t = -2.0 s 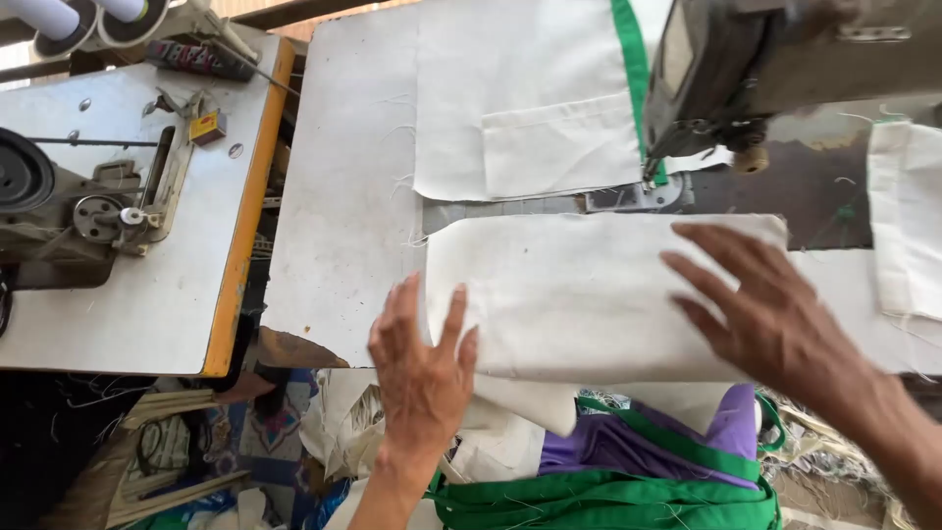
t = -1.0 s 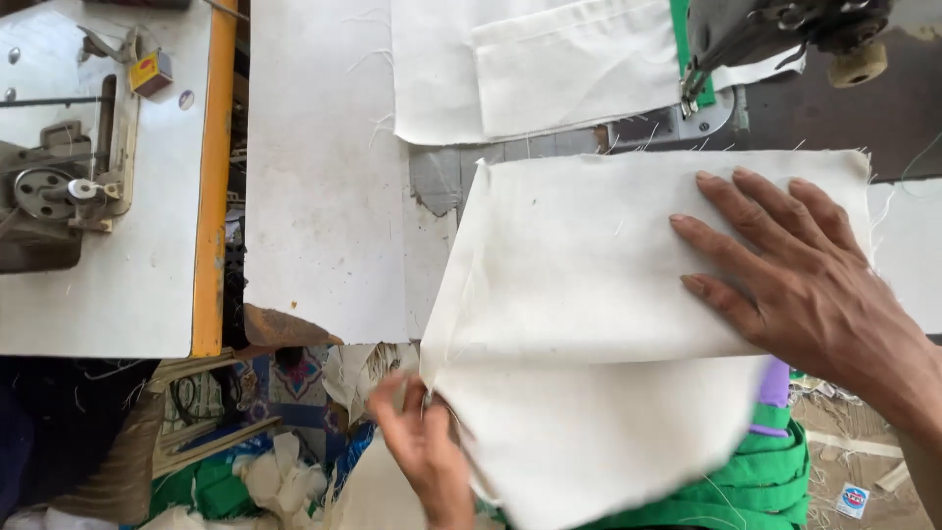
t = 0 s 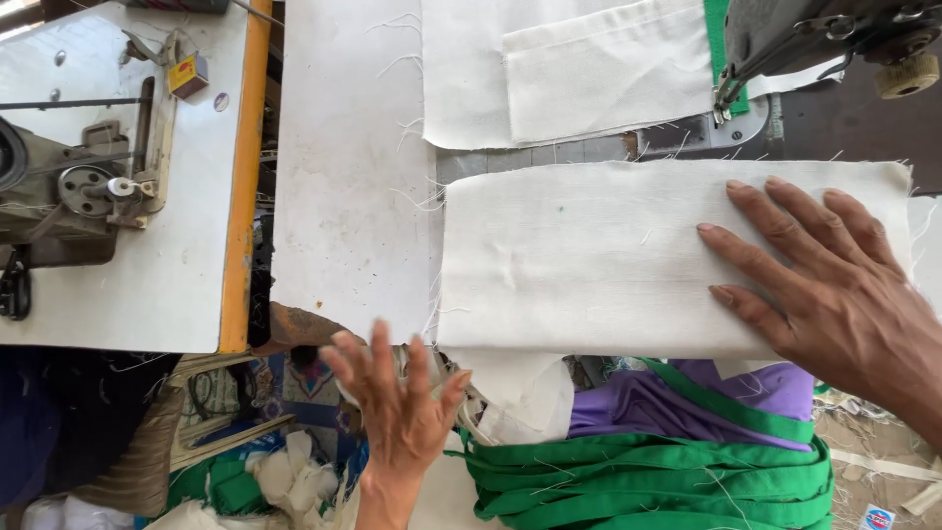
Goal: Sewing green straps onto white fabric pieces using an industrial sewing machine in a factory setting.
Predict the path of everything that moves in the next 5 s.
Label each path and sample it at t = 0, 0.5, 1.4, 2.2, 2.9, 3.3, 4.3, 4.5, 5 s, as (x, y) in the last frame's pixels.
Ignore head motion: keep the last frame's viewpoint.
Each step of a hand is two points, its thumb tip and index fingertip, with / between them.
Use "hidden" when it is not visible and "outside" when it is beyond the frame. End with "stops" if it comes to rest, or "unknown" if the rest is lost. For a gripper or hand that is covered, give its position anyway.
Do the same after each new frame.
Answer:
large white fabric panel: (662, 265) (602, 258) (606, 258) (618, 253) (591, 234) stops
left hand: (471, 379)/(410, 343) (547, 261)/(543, 190) (546, 254)/(563, 194) (545, 249)/(561, 190) (599, 447)/(614, 426) (719, 460)/(742, 435) outside outside outside
right hand: (726, 299)/(705, 227) (907, 259)/outside (776, 261)/(798, 143) (773, 254)/(791, 136) outside/(941, 484) (787, 427)/(782, 404) outside outside outside

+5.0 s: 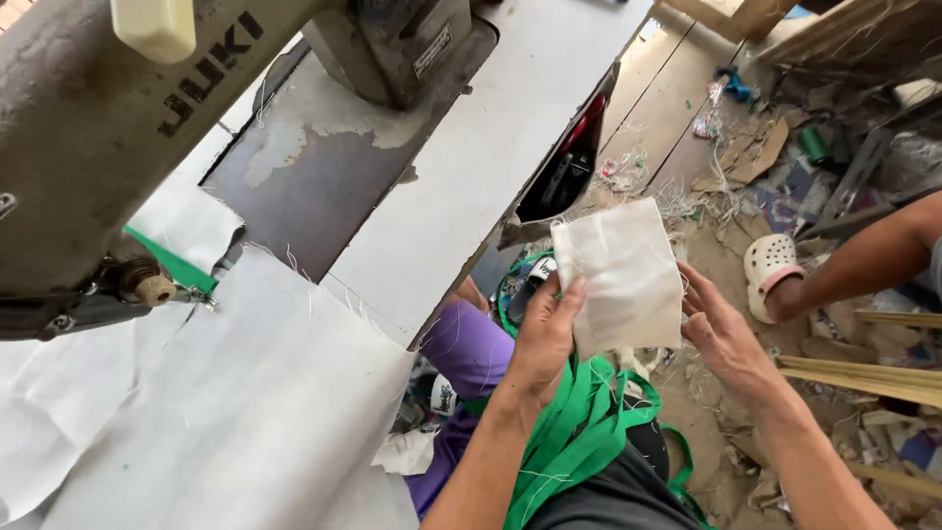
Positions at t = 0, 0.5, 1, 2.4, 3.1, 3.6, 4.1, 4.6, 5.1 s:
small white pocket piece: (618, 277) (596, 257) (610, 232) (601, 346) (598, 349) (575, 335) (637, 294) (762, 309) (867, 249)
blue thread snips: outside outside outside outside outside outside outside (770, 259) (823, 294)
left hand: (582, 280)/(593, 259) (542, 273)/(553, 253) (554, 257)/(550, 226) (567, 341)/(574, 319) (572, 303)/(558, 327) (562, 273)/(549, 287) (629, 217)/(597, 242) (780, 242)/(745, 245) (832, 205)/(809, 208)
right hand: (697, 314)/(678, 264) (727, 251)/(724, 257) (725, 366)/(707, 338) (754, 224)/(756, 238) (675, 240)/(675, 254) (797, 139)/(765, 111) outside (804, 295)/(812, 259) (849, 304)/(861, 280)

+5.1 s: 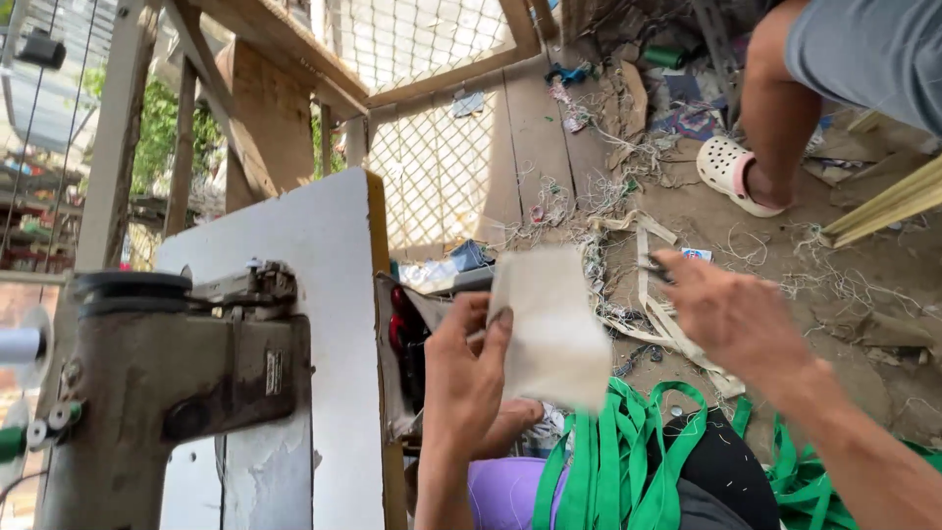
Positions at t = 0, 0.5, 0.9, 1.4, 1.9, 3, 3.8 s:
small white pocket piece: (548, 327) (471, 271) outside outside outside outside outside
blue thread snips: (662, 272) (626, 353) (437, 409) (336, 380) stops
left hand: (507, 312)/(511, 311) (429, 315)/(417, 289) outside outside outside outside outside
right hand: (663, 286)/(664, 252) (584, 370)/(603, 354) (419, 463)/(392, 428) (326, 528)/(307, 511) outside outside outside

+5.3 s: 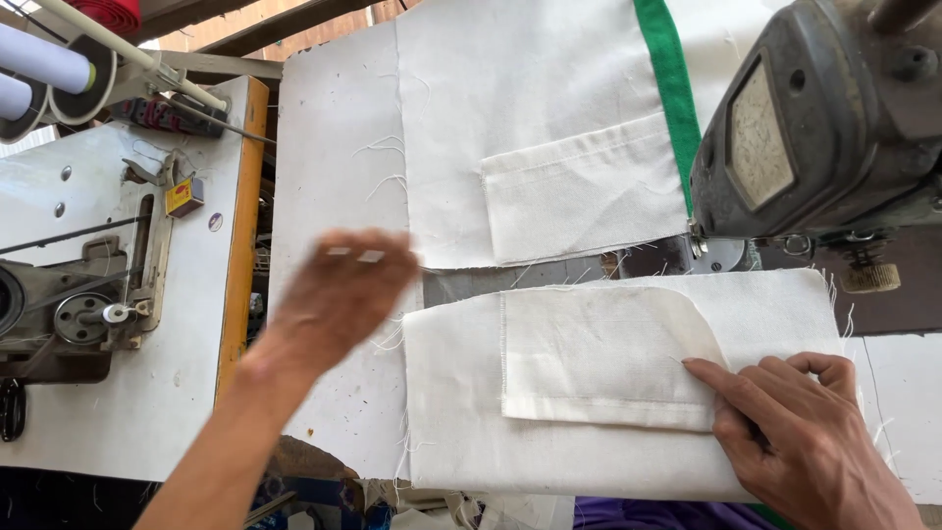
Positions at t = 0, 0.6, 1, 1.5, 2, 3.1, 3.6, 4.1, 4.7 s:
large white fabric panel: (626, 390) (626, 390) (626, 390) (581, 387) (583, 387) (592, 362) (567, 384) (559, 376) (605, 366)
small white pocket piece: (611, 358) (616, 344) (610, 342) (619, 346) (609, 345) (604, 332) (603, 338) (602, 315) (591, 309)
left hand: (372, 273)/(406, 258) (542, 371)/(552, 343) (539, 374)/(547, 343) (532, 344)/(494, 340) (510, 332)/(495, 348) (652, 378)/(672, 315) (530, 368)/(491, 307) (523, 341)/(491, 282) (527, 343)/(497, 284)
right hand: (732, 391)/(691, 364) (718, 361)/(706, 332) (715, 376)/(723, 303) (717, 343)/(743, 335) (713, 320)/(738, 331) (680, 385)/(683, 294) (693, 387)/(689, 292) (689, 364)/(685, 271) (677, 358)/(689, 270)

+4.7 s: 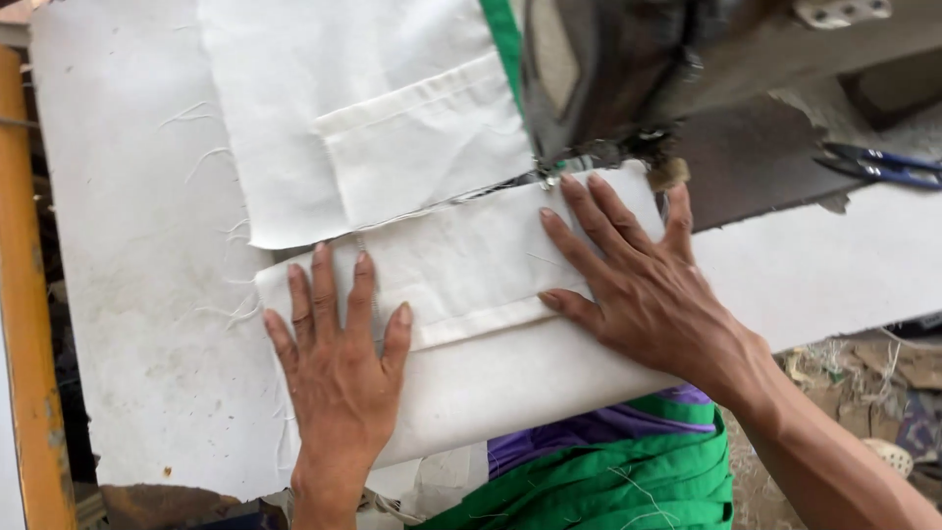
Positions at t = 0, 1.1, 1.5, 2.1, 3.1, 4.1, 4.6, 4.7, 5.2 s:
large white fabric panel: (471, 317) (497, 315) (502, 312) (499, 318) (489, 312) stops
small white pocket piece: (464, 265) (478, 263) (490, 260) (488, 263) (470, 259) (479, 267) stops
green fabric strap: hidden (657, 410) (657, 410) (657, 410) (657, 410) (657, 410) (691, 415) (699, 416) (741, 422)
left hand: (405, 314)/(363, 259) (392, 271)/(362, 275) (399, 269)/(382, 287) (392, 260)/(373, 274) (381, 265)/(372, 286) (576, 479)/(593, 475) (666, 433)/(682, 387) (686, 461)/(684, 403) (736, 491)/(754, 447)
right hand: (549, 296)/(546, 209) (560, 296)/(560, 204) (565, 296)/(569, 209) (564, 295)/(560, 211) (560, 292)/(559, 212) (744, 440)/(727, 422) (667, 427)/(654, 394) (674, 441)/(686, 436) (741, 510)/(744, 508)

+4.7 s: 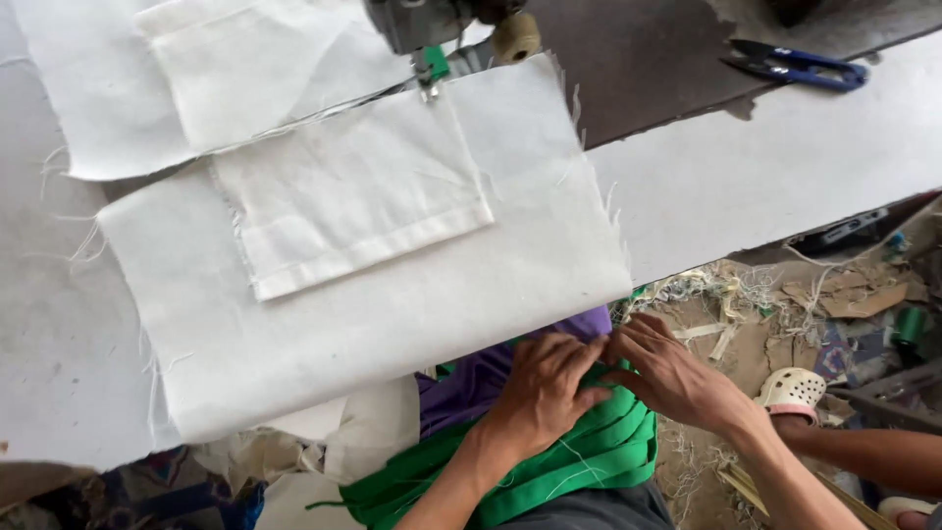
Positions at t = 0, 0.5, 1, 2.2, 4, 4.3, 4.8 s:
blue thread snips: (798, 66) (798, 66) (798, 66) (798, 66) (815, 57) (822, 68) (822, 68)
green fabric strap: (616, 349) (654, 351) (673, 383) (608, 325) hidden (528, 436) (516, 236)
left hand: (607, 395)/(606, 338) (648, 420)/(668, 375) (623, 428)/(614, 426) (637, 340)/(650, 363) (465, 445)/(482, 408) (530, 417)/(501, 334) (443, 199)/(436, 189)
right hand: (598, 377)/(610, 371) (652, 438)/(657, 435) (812, 272)/(820, 281) (715, 357)/(728, 350) (806, 124)/(842, 49) (631, 337)/(657, 313) (529, 206)/(485, 168)

